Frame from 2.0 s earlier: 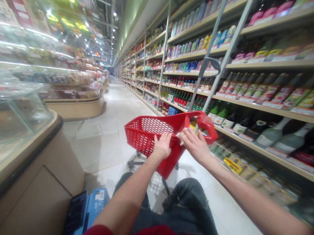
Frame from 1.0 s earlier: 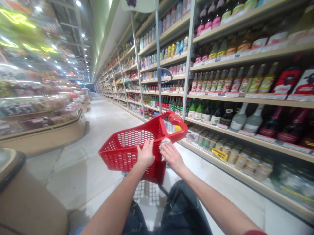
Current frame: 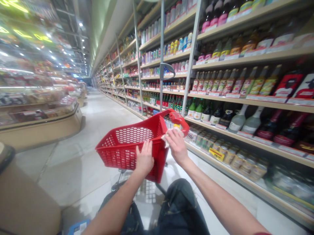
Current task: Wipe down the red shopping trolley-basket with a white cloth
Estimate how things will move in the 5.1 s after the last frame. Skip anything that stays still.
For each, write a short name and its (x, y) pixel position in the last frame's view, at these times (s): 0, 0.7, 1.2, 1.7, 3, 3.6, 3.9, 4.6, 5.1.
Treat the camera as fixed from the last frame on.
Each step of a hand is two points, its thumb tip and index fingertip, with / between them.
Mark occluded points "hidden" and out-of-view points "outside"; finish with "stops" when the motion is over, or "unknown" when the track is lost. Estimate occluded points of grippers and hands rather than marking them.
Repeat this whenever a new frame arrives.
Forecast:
white cloth: (169, 136) (162, 144) (163, 140) (162, 143) (135, 157) (108, 160) (102, 174) (103, 175) (109, 164)
left hand: (150, 157)/(152, 141) (149, 161)/(151, 145) (150, 162)/(151, 147) (147, 165)/(148, 151) (123, 172)/(122, 157) (96, 178)/(94, 164) (103, 171)/(104, 166) (101, 174)/(103, 173) (99, 176)/(101, 166)
right hand: (169, 145)/(163, 139) (162, 155)/(155, 151) (163, 152)/(157, 147) (162, 155)/(156, 151) (132, 167)/(127, 165) (104, 171)/(101, 170) (104, 172)/(94, 167) (106, 174)/(100, 170) (108, 168)/(104, 166)

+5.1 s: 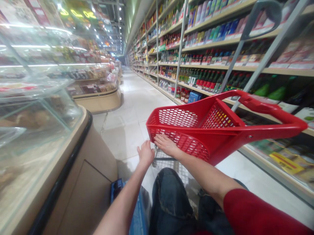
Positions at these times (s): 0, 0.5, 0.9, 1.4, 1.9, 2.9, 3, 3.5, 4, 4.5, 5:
white cloth: (158, 141) (166, 142) (174, 139) (185, 140) (197, 142) (220, 145) (220, 151) (226, 147) (233, 153) (251, 138) (266, 125)
left hand: (151, 150)/(151, 141) (157, 150)/(158, 138) (164, 150)/(165, 136) (175, 149)/(176, 137) (187, 148)/(188, 135) (205, 151)/(207, 136) (205, 152)/(208, 137) (211, 150)/(214, 134) (221, 152)/(227, 136) (227, 145)/(232, 128) (222, 148)/(221, 125)
right hand: (157, 145)/(153, 141) (167, 147)/(163, 143) (175, 144)/(170, 139) (186, 145)/(180, 140) (199, 146)/(192, 140) (224, 148)/(215, 141) (223, 152)/(214, 145) (231, 147)/(222, 138) (238, 155)/(226, 147) (263, 141)/(254, 129) (269, 130)/(263, 119)

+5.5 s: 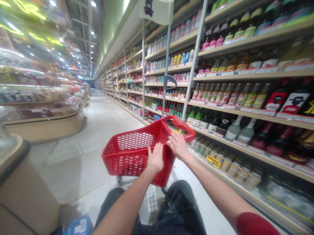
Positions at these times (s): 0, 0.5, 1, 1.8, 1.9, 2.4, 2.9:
white cloth: (171, 138) (164, 142) (164, 143) (161, 149) (161, 149) (144, 151) (133, 151)
red shopping trolley: (145, 149) (145, 151) (147, 150) (152, 152) stops
left hand: (160, 160)/(162, 145) (159, 164)/(160, 148) (163, 153)/(164, 141) (161, 154)/(160, 145) (160, 153)/(160, 145) (144, 154)/(144, 147) (132, 153)/(132, 147)
right hand: (171, 142)/(170, 136) (165, 144)/(163, 140) (163, 147)/(162, 136) (175, 147)/(175, 141) (174, 148)/(174, 142) stops

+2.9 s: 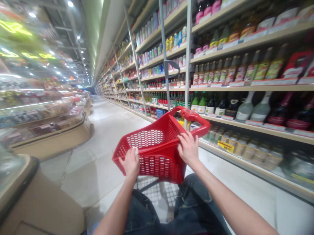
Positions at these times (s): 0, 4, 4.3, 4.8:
white cloth: (136, 152) (155, 147) (148, 147) (151, 148)
left hand: (135, 154)/(135, 148) (153, 152)/(154, 144) (147, 151)/(148, 144) (153, 148)/(153, 142)

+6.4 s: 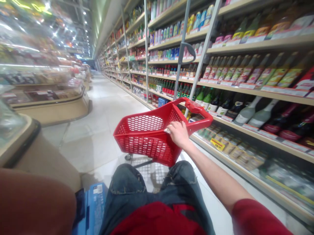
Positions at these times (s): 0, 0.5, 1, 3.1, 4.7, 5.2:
white cloth: (168, 131) (189, 123) (200, 118) (183, 124) (178, 125) (175, 126)
right hand: (171, 131)/(167, 129) (189, 126)/(187, 121) (198, 124)/(196, 117) (183, 127)/(181, 123) (181, 128)/(176, 123) (178, 129)/(174, 125)

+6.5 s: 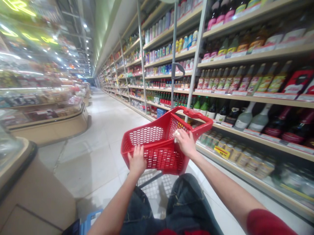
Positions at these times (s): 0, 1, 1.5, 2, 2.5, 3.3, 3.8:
white cloth: (176, 136) (162, 142) (157, 143) (149, 147) (144, 148) (151, 146) (154, 145)
left hand: (143, 159)/(142, 146) (143, 161)/(142, 147) (139, 162)/(136, 149) (136, 163)/(134, 150) stops
right hand: (179, 139)/(174, 135) (166, 146)/(161, 141) (161, 148)/(155, 143) (154, 151)/(148, 146) (150, 152)/(143, 147) (154, 149)/(148, 144) (155, 149)/(151, 143)

